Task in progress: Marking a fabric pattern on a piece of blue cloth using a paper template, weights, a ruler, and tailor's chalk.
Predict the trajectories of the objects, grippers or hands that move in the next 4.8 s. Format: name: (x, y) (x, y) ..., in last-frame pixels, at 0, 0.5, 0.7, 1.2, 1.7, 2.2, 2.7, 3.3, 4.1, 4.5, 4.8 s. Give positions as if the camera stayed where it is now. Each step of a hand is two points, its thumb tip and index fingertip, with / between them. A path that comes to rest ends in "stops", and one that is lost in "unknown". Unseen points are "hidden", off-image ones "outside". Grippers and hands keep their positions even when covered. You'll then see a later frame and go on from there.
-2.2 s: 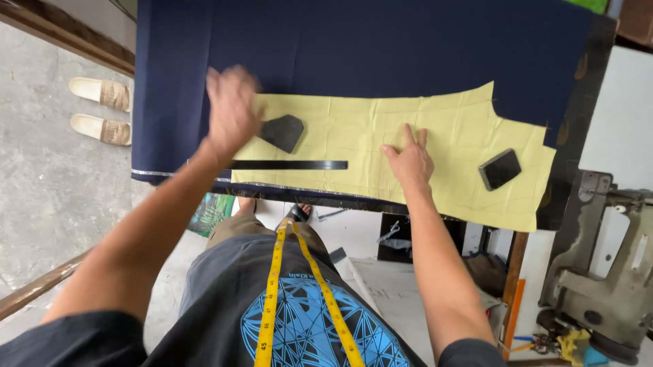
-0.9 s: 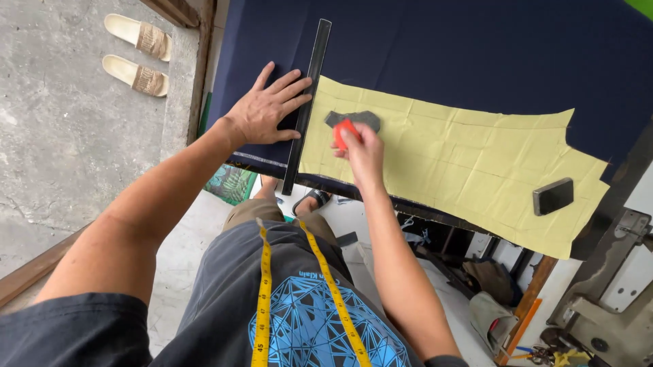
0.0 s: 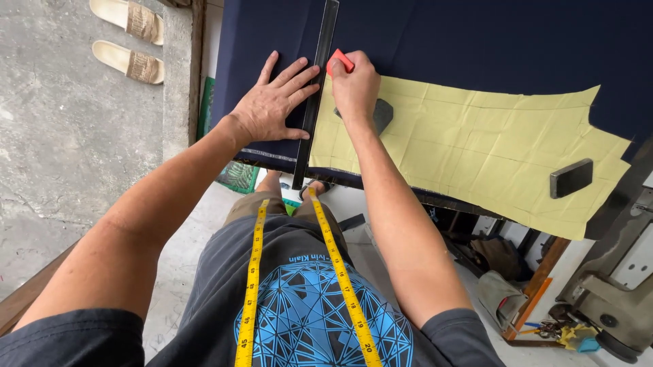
black metal ruler: (315, 94) (316, 93) (316, 91) (315, 92) (316, 92) (322, 111) (567, 207) (578, 211) (561, 203) stops
red tailor's chalk: (339, 62) (339, 56) (334, 79) (325, 123) (319, 145) (328, 192) (507, 247) (562, 221) (574, 241) (573, 229) (573, 227)
yellow paper template: (469, 146) (469, 146) (469, 146) (469, 146) (469, 146) (469, 146) (469, 146) (530, 146) (539, 141) (571, 152) (538, 161)
left hand: (309, 139)/(319, 83) (309, 139)/(319, 83) (310, 138)/(319, 83) (311, 138)/(319, 83) (311, 138)/(318, 83) (329, 161)/(318, 118) (545, 206)/(550, 205) (586, 233)/(593, 230) (588, 221)/(584, 220) (617, 223)/(616, 219) (586, 203)/(608, 212)
right hand: (339, 61)/(338, 67) (341, 56)/(338, 63) (334, 79)/(337, 89) (321, 121)/(323, 133) (317, 143)/(325, 159) (325, 193)/(326, 187) (514, 248)/(513, 242) (567, 211)/(574, 209) (577, 241)/(570, 239) (572, 225)/(572, 224) (573, 224)/(571, 223)

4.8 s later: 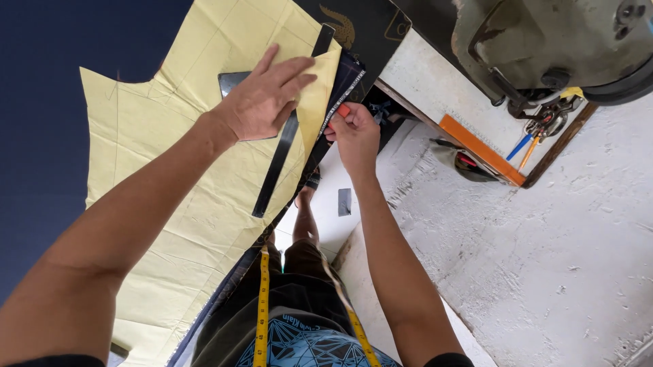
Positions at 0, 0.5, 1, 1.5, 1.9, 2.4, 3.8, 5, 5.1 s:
black metal ruler: (293, 122) (293, 122) (299, 104) (307, 92) (308, 92) (310, 87) (305, 96) stops
left hand: (291, 103)/(314, 77) (294, 127)/(312, 78) (305, 113)/(315, 55) (306, 120)/(320, 59) (303, 124)/(321, 57) (303, 125)/(323, 57) (297, 139)/(320, 56) (299, 146)/(309, 74) (299, 146)/(308, 74)
right hand: (333, 115)/(335, 109) (331, 121)/(330, 111) (328, 116)/(329, 114) (330, 117)/(333, 118) (329, 122)/(335, 127) (340, 77)/(338, 69) (316, 136)/(321, 146) stops

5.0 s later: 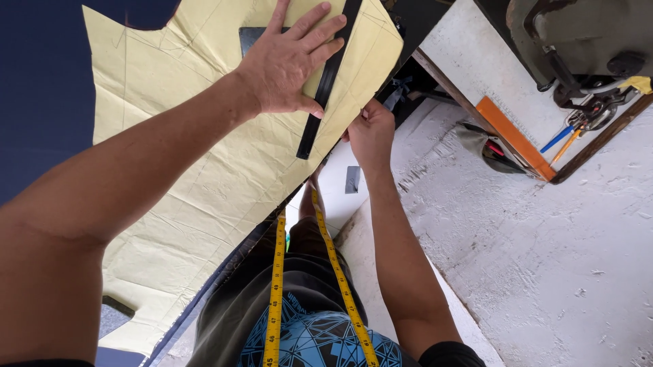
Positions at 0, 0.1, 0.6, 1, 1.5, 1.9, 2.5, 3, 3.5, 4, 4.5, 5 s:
black metal ruler: (332, 66) (332, 66) (331, 66) (332, 67) outside outside outside outside outside outside outside (339, 39)
red tailor's chalk: hidden hidden hidden hidden (311, 114) (306, 147) (379, 89) (348, 110) (397, 70) (396, 66) hidden hidden
yellow paper template: (199, 178) (199, 178) (199, 178) (199, 178) (200, 167) (170, 129) (168, 121) (165, 111) (162, 104) (160, 108) (207, 165) (207, 165)
navy blue cloth: (46, 92) (46, 92) (46, 92) (46, 92) (46, 92) (56, 78) (48, 66) (44, 61) (42, 62) (45, 69) (52, 90) (52, 90)
left hand: (325, 120)/(343, 39) (324, 120)/(342, 39) (322, 124)/(342, 38) (323, 126)/(342, 41) (385, 40)/(392, 4) (382, 55)/(368, 53) (366, 42)/(370, 54) (371, 40)/(354, 46) (369, 27)/(367, 44) (364, 25)/(364, 40) (306, 66)/(321, 50) (329, 85)/(358, 13)
right hand: (344, 108)/(348, 122) (345, 105)/(348, 120) (341, 122)/(340, 134) (339, 125)/(339, 135) (309, 112)/(315, 124) (307, 146)/(309, 143) (384, 94)/(383, 66) (350, 113)/(351, 124) (407, 69)/(389, 43) (398, 68)/(388, 84) (371, 91)/(380, 96) (365, 82)/(370, 90)

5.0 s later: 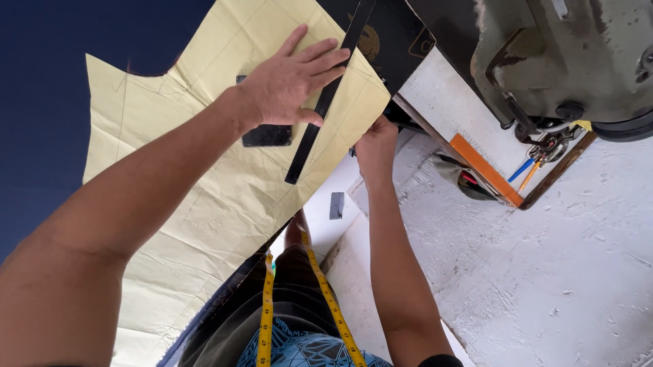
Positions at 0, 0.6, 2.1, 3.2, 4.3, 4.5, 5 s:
black metal ruler: (330, 90) (332, 82) (324, 121) (310, 190) outside stops
red tailor's chalk: hidden (374, 61) hidden (370, 183) (321, 144) (319, 145) (356, 181)
yellow paper template: (199, 194) (199, 194) (199, 194) (199, 194) (184, 223) (185, 226) (178, 224)
left hand: (320, 127)/(345, 67) (323, 127)/(349, 67) (313, 159)/(335, 93) (323, 199)/(309, 162) (299, 161)/(298, 162) (293, 158)/(292, 160) (303, 161)/(289, 156)
right hand: (353, 125)/(358, 133) (378, 78)/(367, 66) (341, 144)/(335, 156) (371, 191)/(371, 184) (321, 152)/(324, 146) (317, 154)/(322, 151) (354, 187)/(364, 191)

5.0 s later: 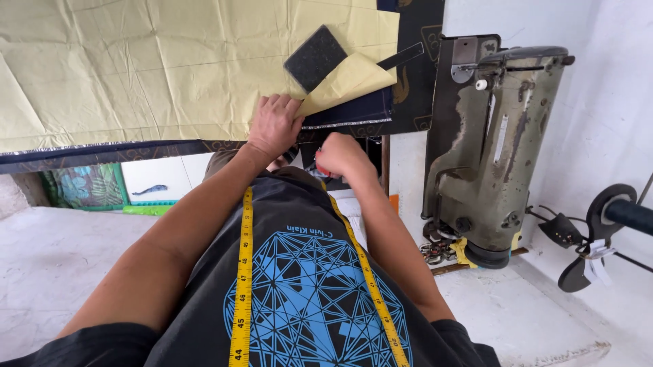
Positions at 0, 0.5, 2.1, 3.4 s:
red tailor's chalk: (321, 163) (422, 144) stops
yellow paper template: (163, 71) (165, 68) (165, 68) (291, 89)
left hand: (301, 120)/(298, 107) (314, 171)/(322, 151) outside (220, 98)/(175, 104)
right hand: (322, 161)/(324, 171) (423, 149)/(436, 143) (298, 31)/(318, 26) (339, 149)/(341, 145)

